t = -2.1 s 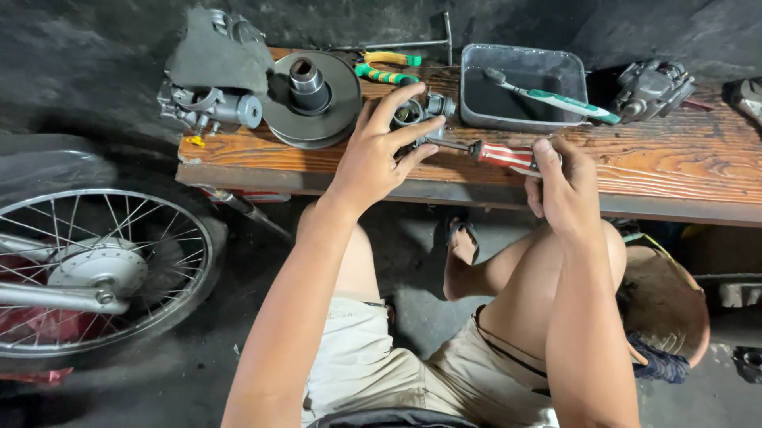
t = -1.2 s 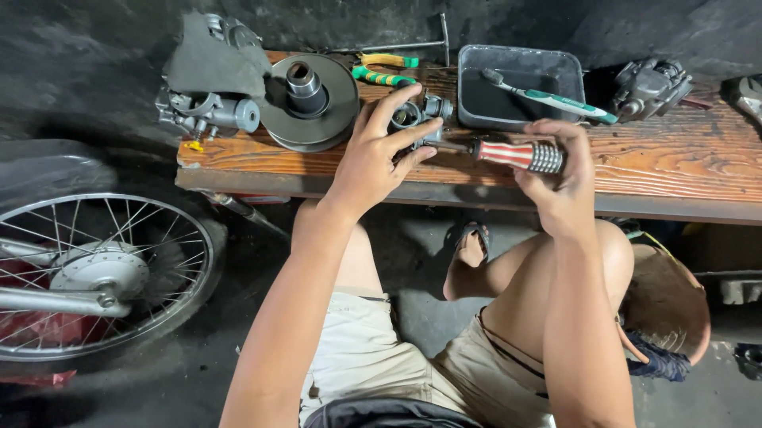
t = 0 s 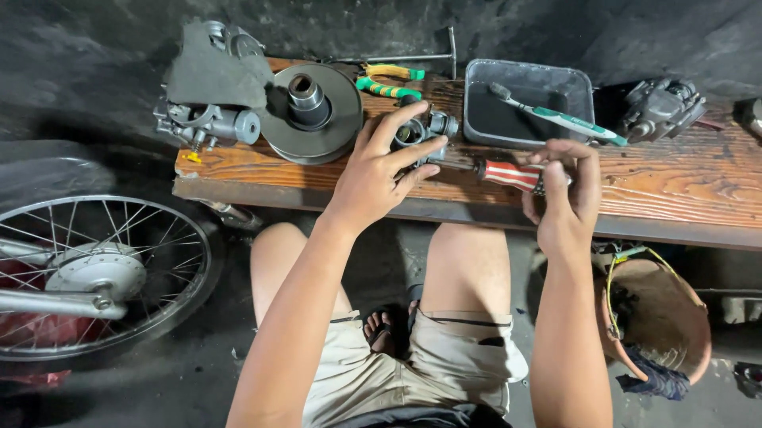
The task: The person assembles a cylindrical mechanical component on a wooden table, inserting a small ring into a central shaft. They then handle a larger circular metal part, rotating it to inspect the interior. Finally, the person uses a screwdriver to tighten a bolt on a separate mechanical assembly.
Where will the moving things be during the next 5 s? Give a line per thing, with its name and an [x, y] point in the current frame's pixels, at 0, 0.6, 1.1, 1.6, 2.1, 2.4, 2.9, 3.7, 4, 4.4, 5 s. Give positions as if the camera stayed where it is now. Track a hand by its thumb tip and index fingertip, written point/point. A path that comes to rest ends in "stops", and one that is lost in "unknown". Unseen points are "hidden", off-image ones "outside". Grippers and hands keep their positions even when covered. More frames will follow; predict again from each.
screwdriver with stars-and-stripes handle: [500, 172] [504, 172] [508, 173] [514, 172] [508, 187] [497, 235] [496, 224] [501, 151] [499, 153] [500, 158] [496, 153]
small gray metal carburetor: [423, 133] [423, 132] [426, 133] [431, 133] [427, 143] [416, 188] [415, 175] [419, 113] stops
left hand: [440, 167]/[450, 140] [440, 166]/[451, 140] [443, 166]/[455, 138] [446, 165]/[458, 139] [439, 181]/[454, 153] [429, 223]/[438, 200] [428, 214]/[439, 190] [428, 142]/[445, 123] [430, 144]/[448, 127] stops
right hand: [564, 163]/[558, 144] [552, 165]/[553, 143] [519, 188]/[562, 143] [571, 168]/[563, 142] [534, 197]/[549, 165] [525, 250]/[535, 224] [531, 242]/[531, 217] [549, 148]/[542, 133] [528, 163]/[540, 136] [531, 156]/[540, 132] [520, 166]/[541, 132]

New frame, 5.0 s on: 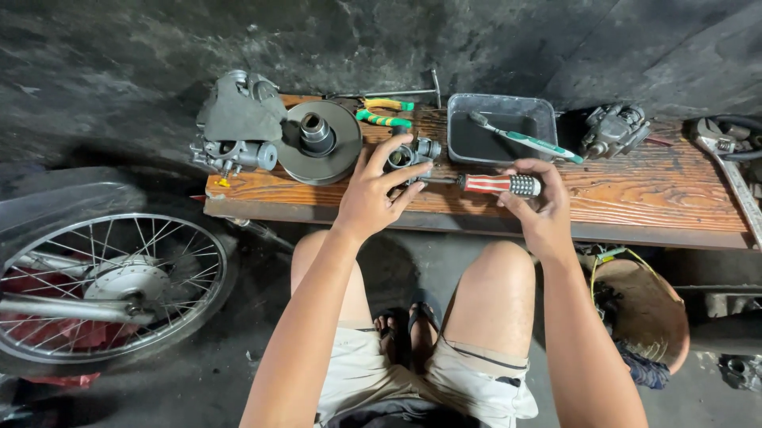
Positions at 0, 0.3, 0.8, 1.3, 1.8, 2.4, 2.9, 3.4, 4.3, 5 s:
screwdriver with stars-and-stripes handle: [480, 183] [481, 183] [480, 185] [479, 186] [496, 185] [535, 187] [527, 188] [507, 178] [499, 188] [499, 186]
small gray metal carburetor: [410, 158] [411, 156] [410, 157] [409, 159] [415, 159] [397, 167] [420, 163] [417, 158] [423, 153] [430, 153]
left hand: [419, 180]/[433, 168] [421, 179]/[436, 165] [420, 180]/[435, 166] [416, 179]/[420, 174] [435, 178]/[433, 176] [444, 170]/[448, 166] [425, 192]/[430, 142] [437, 182]/[418, 126] [432, 158]/[433, 152] [437, 161]/[433, 145]
right hand: [502, 194]/[518, 164] [529, 175]/[513, 163] [491, 200]/[507, 172] [492, 197]/[510, 168] [512, 192]/[527, 172] [554, 194]/[570, 183] [549, 198]/[563, 186] [522, 187]/[537, 174] [518, 194]/[533, 184] [519, 194]/[532, 183]

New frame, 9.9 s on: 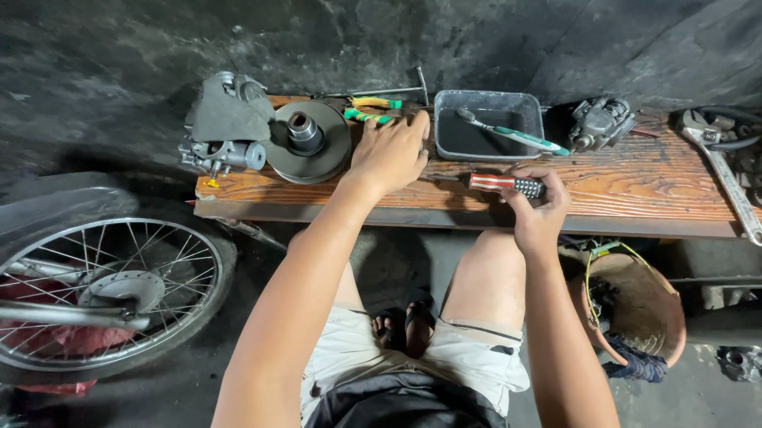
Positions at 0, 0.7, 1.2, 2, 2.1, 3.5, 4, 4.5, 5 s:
small gray metal carburetor: [419, 149] [419, 146] [419, 148] [419, 146] [418, 146] [417, 150] [404, 154] [403, 163] [398, 167]
left hand: [421, 155]/[418, 141] [421, 154]/[422, 139] [423, 153]/[418, 140] [422, 153]/[420, 142] [422, 155]/[421, 140] [437, 154]/[437, 135] [431, 142]/[419, 112] [410, 188]/[409, 140] [417, 185]/[396, 144]

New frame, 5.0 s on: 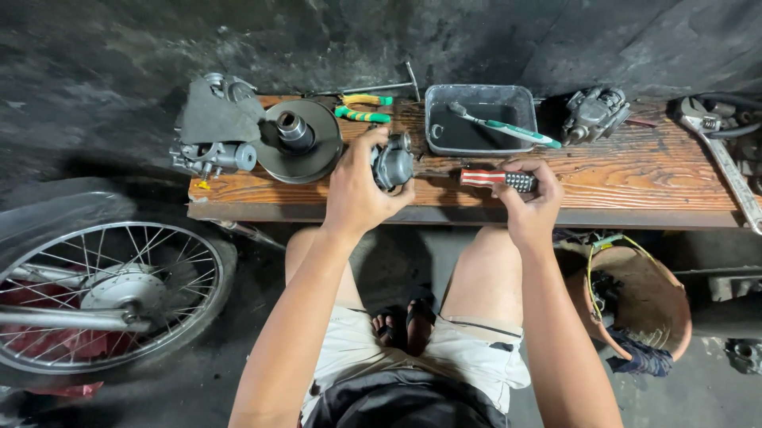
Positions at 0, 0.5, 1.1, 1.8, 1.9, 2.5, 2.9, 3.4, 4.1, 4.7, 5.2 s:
screwdriver with stars-and-stripes handle: [477, 177] [480, 178] [478, 177] [463, 182] stops
small gray metal carburetor: [392, 162] [391, 145] [383, 157] [386, 163] stops
left hand: [411, 179]/[388, 139] [410, 163]/[392, 141] [409, 186]/[385, 123] [407, 177]/[399, 145] [404, 178]/[399, 144] [410, 179]/[401, 147] [404, 182]/[398, 140] [407, 179]/[396, 134] [400, 176]/[392, 137] [405, 179]/[391, 138] [406, 181]/[392, 140]
right hand: [498, 184]/[509, 172] [500, 184]/[511, 174] [497, 181]/[510, 172] [486, 183]/[494, 169] [484, 184]/[492, 170] [484, 185]/[491, 169] [481, 182]/[483, 168] [492, 169]/[481, 172] [498, 162]/[478, 173] [479, 183]/[481, 162] [481, 180]/[482, 175]

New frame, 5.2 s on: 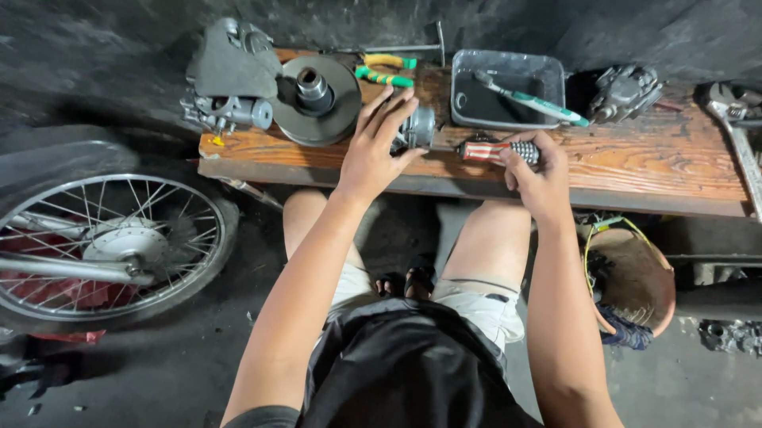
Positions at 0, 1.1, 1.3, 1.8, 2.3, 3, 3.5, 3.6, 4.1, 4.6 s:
right hand: [505, 150]/[506, 144] [507, 144]/[507, 144] [500, 151]/[505, 138] [490, 164]/[504, 146] [521, 138]/[510, 126] [494, 166]/[519, 124] [483, 171]/[502, 144] [495, 157]/[509, 136] [515, 146]/[523, 133] [507, 151]/[521, 131]

